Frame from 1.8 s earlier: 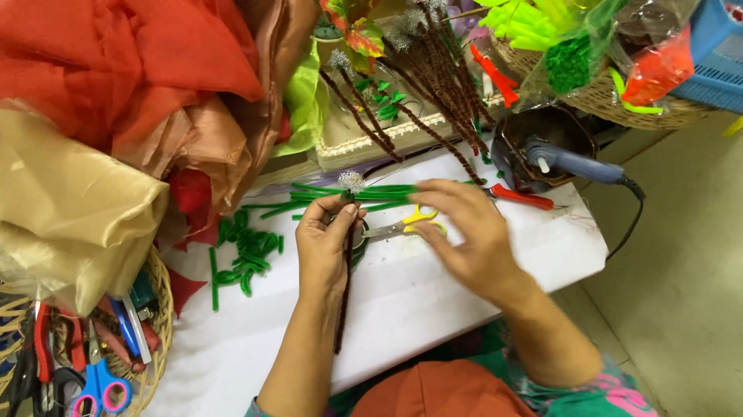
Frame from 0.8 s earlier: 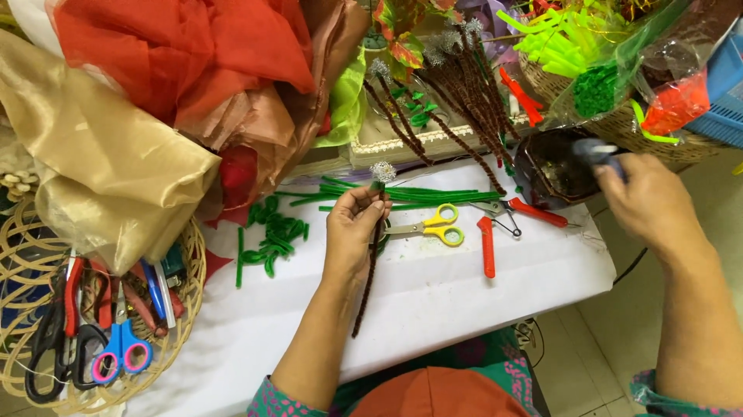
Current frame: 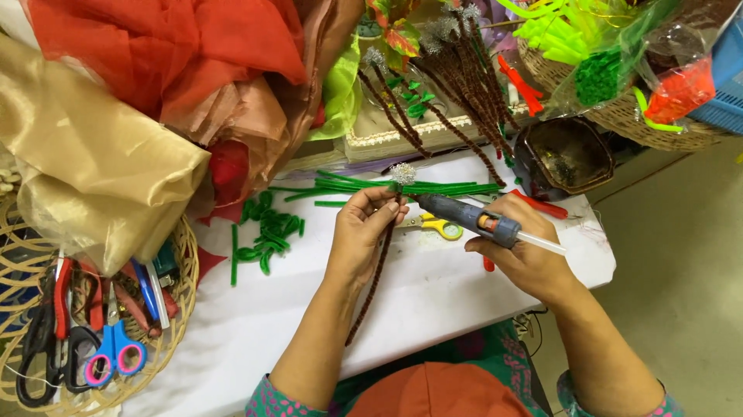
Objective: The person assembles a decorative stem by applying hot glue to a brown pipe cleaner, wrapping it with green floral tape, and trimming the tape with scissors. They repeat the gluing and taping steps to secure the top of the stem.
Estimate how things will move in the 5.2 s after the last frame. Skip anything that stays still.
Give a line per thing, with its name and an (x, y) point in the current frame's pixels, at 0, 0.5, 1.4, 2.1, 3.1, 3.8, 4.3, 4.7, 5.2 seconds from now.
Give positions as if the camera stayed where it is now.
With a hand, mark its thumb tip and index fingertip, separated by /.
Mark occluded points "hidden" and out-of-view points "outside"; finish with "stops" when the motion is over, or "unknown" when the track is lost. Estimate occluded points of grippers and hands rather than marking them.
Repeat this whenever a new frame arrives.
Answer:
blue-grey hot glue gun: (470, 217) (464, 210) (461, 208) (459, 209) (458, 210) (466, 204) (458, 201) stops
brown pipe cleaner stem with silver tip: (385, 246) (385, 244) (383, 244) (383, 244) (383, 243) (379, 244) (383, 227) (371, 218) (371, 219)
right hand: (467, 241)/(478, 222) (462, 233)/(483, 224) (457, 229)/(483, 222) (457, 231)/(484, 223) (458, 234)/(484, 225) (462, 229)/(490, 224) (456, 224)/(485, 216) (451, 224)/(480, 216) (458, 226)/(487, 217)

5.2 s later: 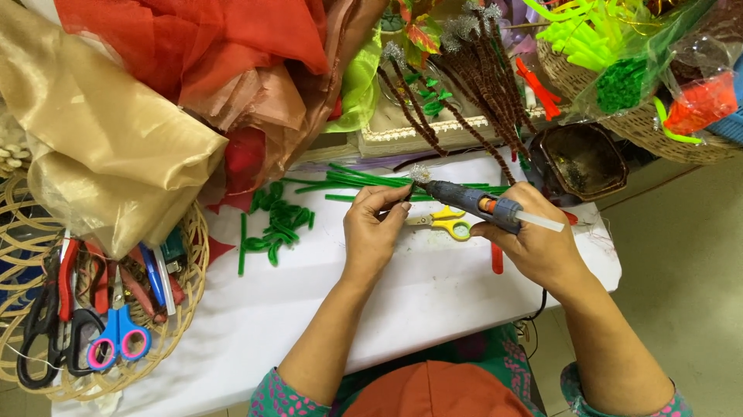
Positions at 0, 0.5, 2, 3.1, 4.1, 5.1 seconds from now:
blue-grey hot glue gun: (475, 203) (469, 200) (473, 203) (482, 206) (550, 189) (594, 180)
brown pipe cleaner stem with silver tip: (384, 215) (385, 215) (390, 236) (388, 239) (389, 237) (393, 235)
left hand: (405, 205)/(406, 185) (405, 204)/(408, 186) (406, 204)/(406, 185) (406, 204)/(405, 185) (407, 202)/(404, 186) (383, 189)/(382, 185)
right hand: (473, 227)/(502, 219) (467, 225)/(496, 216) (471, 226)/(496, 219) (476, 228)/(502, 223) (539, 218)/(568, 210) (585, 198)/(609, 158)

